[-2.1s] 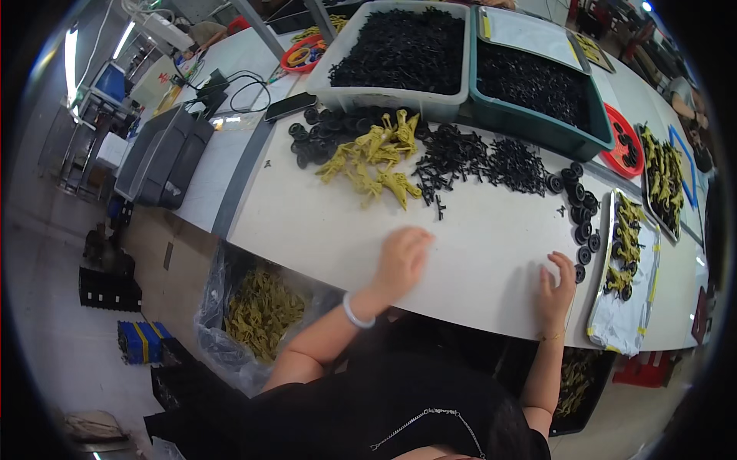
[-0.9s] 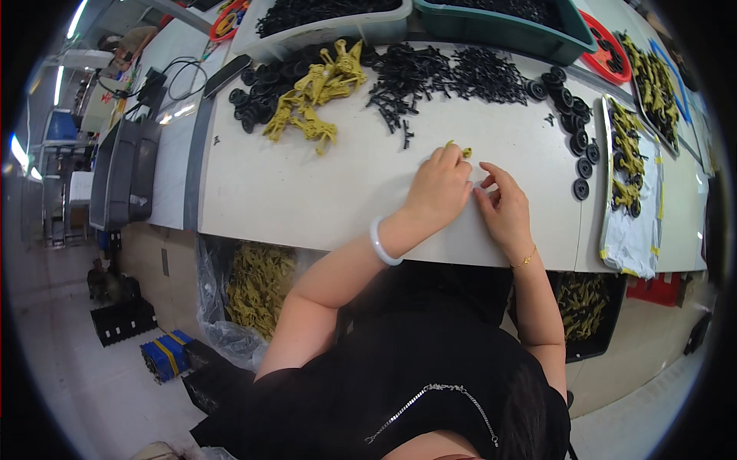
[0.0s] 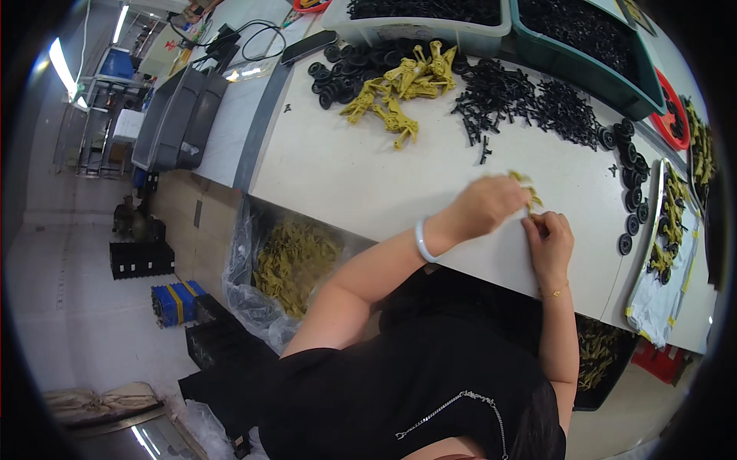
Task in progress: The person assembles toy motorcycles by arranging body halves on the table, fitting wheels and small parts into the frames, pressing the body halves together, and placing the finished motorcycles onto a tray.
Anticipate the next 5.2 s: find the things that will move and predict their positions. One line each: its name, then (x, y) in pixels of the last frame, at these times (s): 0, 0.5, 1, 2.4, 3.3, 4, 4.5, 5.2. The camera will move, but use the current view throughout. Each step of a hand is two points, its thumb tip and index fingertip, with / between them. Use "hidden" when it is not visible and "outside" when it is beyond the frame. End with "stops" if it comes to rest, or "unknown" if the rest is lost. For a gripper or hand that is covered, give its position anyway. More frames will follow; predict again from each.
yellow motorcycle body half: (398, 123) (398, 123) (445, 177) (499, 231) stops
yellow motorcycle body half: hidden hidden hidden (363, 99) (584, 216) stops
yellow motorcycle body half: hidden hidden hidden hidden hidden hidden (407, 81) (572, 265)
yellow motorcycle body half: hidden hidden hidden hidden hidden (576, 161) (459, 149) (348, 152)
left hand: (509, 202)/(520, 198) (312, 159)/(308, 145) (433, 173)/(443, 166) (346, 124)/(331, 106) (560, 223)/(576, 205) (570, 145)/(576, 141) (384, 90)/(371, 78) (547, 280)/(555, 278)
right hand: (527, 223)/(536, 226) (530, 218)/(539, 217) (529, 222)/(541, 217) (506, 254)/(517, 258) (580, 244)/(596, 233) (588, 248)/(592, 252) (589, 246)/(595, 244) (590, 289)/(600, 281)

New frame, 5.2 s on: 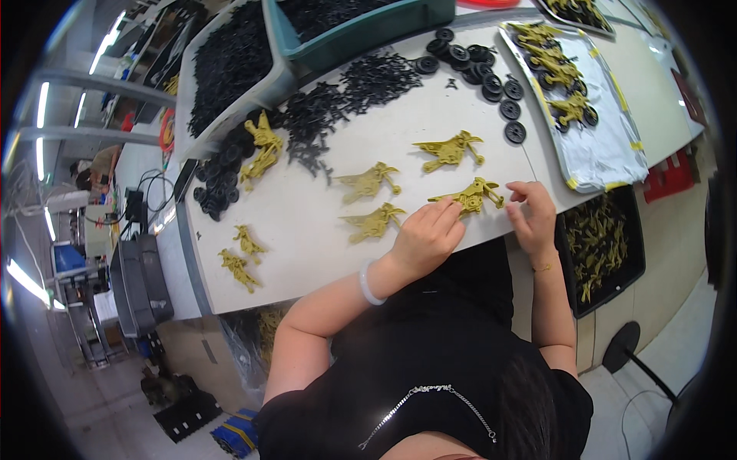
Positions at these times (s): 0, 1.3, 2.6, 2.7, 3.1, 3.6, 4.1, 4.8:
black spoked toy wheel: hidden hidden hidden hidden hidden (295, 212) (359, 241) (364, 246)
black spoked toy wheel: (515, 132) (515, 132) (523, 131) (520, 130) (529, 126) (437, 206) (407, 232) (413, 232)
left hand: (452, 228)/(457, 222) (236, 232)/(226, 231) (363, 90)/(355, 72) (296, 106)/(289, 94) (254, 154)/(244, 143) (299, 217)/(287, 202) (370, 255)/(358, 239) (374, 262)/(364, 247)
right hand: (508, 200)/(512, 186) (509, 202)/(511, 197) (516, 138)/(523, 116) (516, 137)/(521, 116) (520, 128)/(527, 112) (446, 212)/(440, 194) (415, 245)/(404, 225) (416, 245)/(408, 225)

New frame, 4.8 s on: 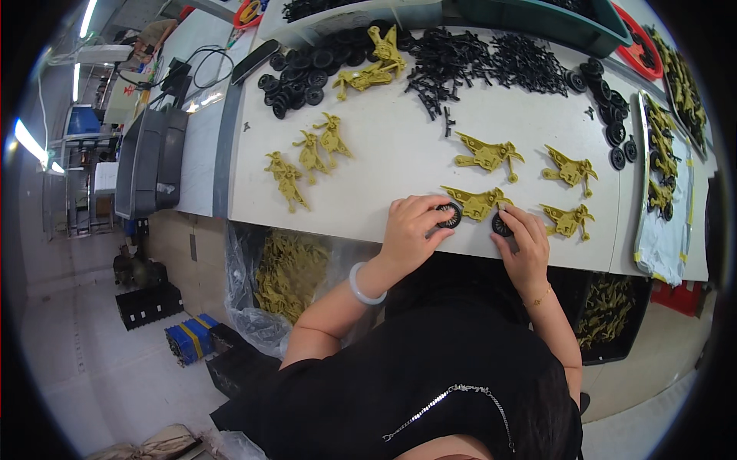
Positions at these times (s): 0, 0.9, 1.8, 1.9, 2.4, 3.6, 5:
black spoked toy wheel: hidden (299, 95) (357, 115) (439, 145) (450, 165) hidden (446, 166)
black spoked toy wheel: (617, 159) (617, 159) (510, 181) (511, 179) (504, 177) stops
black spoked toy wheel: hidden hidden hidden hidden hidden (504, 159) (540, 169)
black spoked toy wheel: hidden hidden hidden hidden (612, 128) (614, 132) (584, 187)
left hand: (447, 235)/(447, 215) (311, 102)/(301, 93) (370, 131)/(359, 110) (437, 164)/(438, 136) (453, 185)/(455, 163) (504, 177)/(509, 143) (395, 83)/(387, 69)
right hand: (495, 236)/(501, 214) (611, 164)/(621, 153) (507, 197)/(509, 175) (507, 193)/(509, 169) (505, 194)/(505, 170) (608, 139)/(617, 122) (625, 163)/(630, 150)

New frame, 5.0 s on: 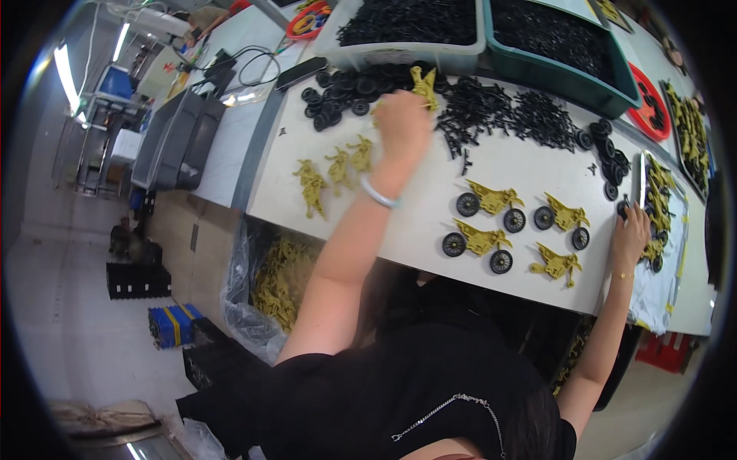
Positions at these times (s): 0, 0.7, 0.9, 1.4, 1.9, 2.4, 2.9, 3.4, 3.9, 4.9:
black spoked toy wheel: hidden (441, 180) (526, 269) (535, 274) (535, 273) (550, 276) stops
black spoked toy wheel: (624, 209) (582, 274) (570, 284) (572, 286) (576, 284) (586, 279) hidden hidden hidden (585, 276)
black toy handlebar: hidden hidden hidden hidden hidden hidden hidden (496, 134) (508, 171) (494, 180)
left hand: (428, 122)/(424, 108) (439, 198)/(435, 164) (516, 287)/(532, 256) (523, 291)/(541, 268) (522, 289)/(538, 268) (538, 290)/(554, 269) (492, 244)/(493, 202) (496, 246)/(493, 204) (500, 247)/(495, 203) unknown
right hand: (623, 221)/(630, 208) (578, 288)/(588, 264) (563, 299)/(575, 276) (562, 300)/(575, 278) (565, 297)/(580, 276) (577, 291)/(592, 272) (538, 192)/(534, 181) (501, 149)/(498, 146) (514, 177)/(509, 169) (507, 190)/(508, 187)

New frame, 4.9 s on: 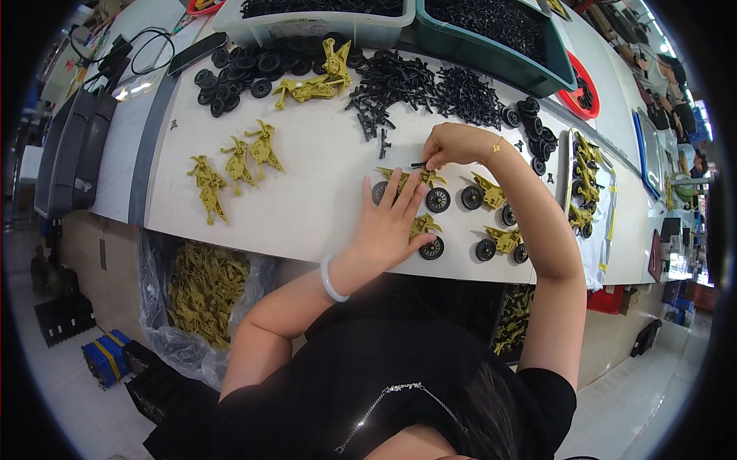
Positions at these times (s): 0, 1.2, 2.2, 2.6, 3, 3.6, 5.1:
yellow motorcycle body half: (421, 178) (412, 170) (411, 167) (412, 162) (402, 165) (386, 170) (386, 170)
black toy handlebar: (421, 164) (404, 149) stops
small black toy kickstand: hidden (464, 176) hidden hidden hidden hidden (389, 192)
right hand: (430, 171)/(430, 168) (468, 176)/(468, 171) (419, 191)/(427, 192) (450, 132)/(445, 122) (417, 124)/(416, 122) (414, 121)/(413, 119) (496, 127)/(494, 119)

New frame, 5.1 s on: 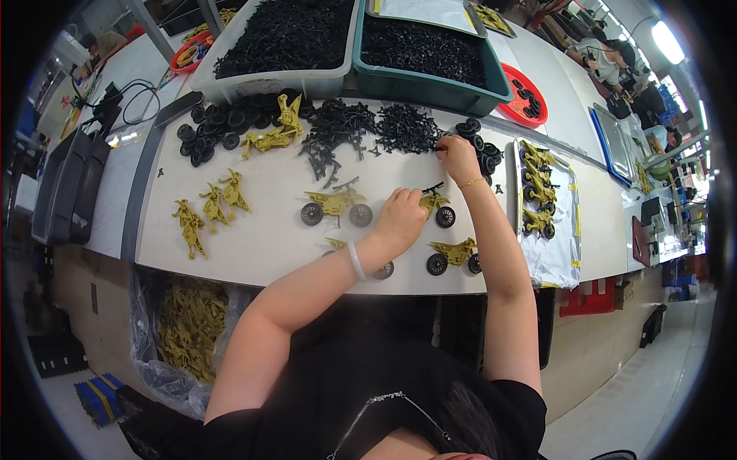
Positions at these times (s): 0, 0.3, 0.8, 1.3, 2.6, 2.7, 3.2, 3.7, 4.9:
yellow motorcycle body half: (339, 245) (339, 245) (339, 245) (339, 245) (357, 251) (357, 250) (358, 250) (359, 248) (353, 242)
small black toy kickstand: (438, 148) (457, 163) (437, 209) hidden (436, 211) stops
small black toy kickstand: hidden hidden hidden hidden hidden hidden hidden (443, 153) (375, 268)
left hand: (419, 217)/(416, 217) (420, 212)/(417, 213) (423, 208)/(420, 207) (426, 207)/(423, 208) (365, 272)/(369, 255) (366, 272)/(370, 255) (365, 274)/(365, 258) (359, 269)/(366, 253) (367, 266)/(364, 250)
right hand: (441, 153)/(439, 145) (459, 169)/(459, 164) (439, 215)/(443, 215) (434, 212)/(439, 212) (379, 239)/(378, 236) (378, 239)/(377, 235) (400, 198)/(398, 190) (444, 160)/(449, 155) (379, 271)/(380, 271)

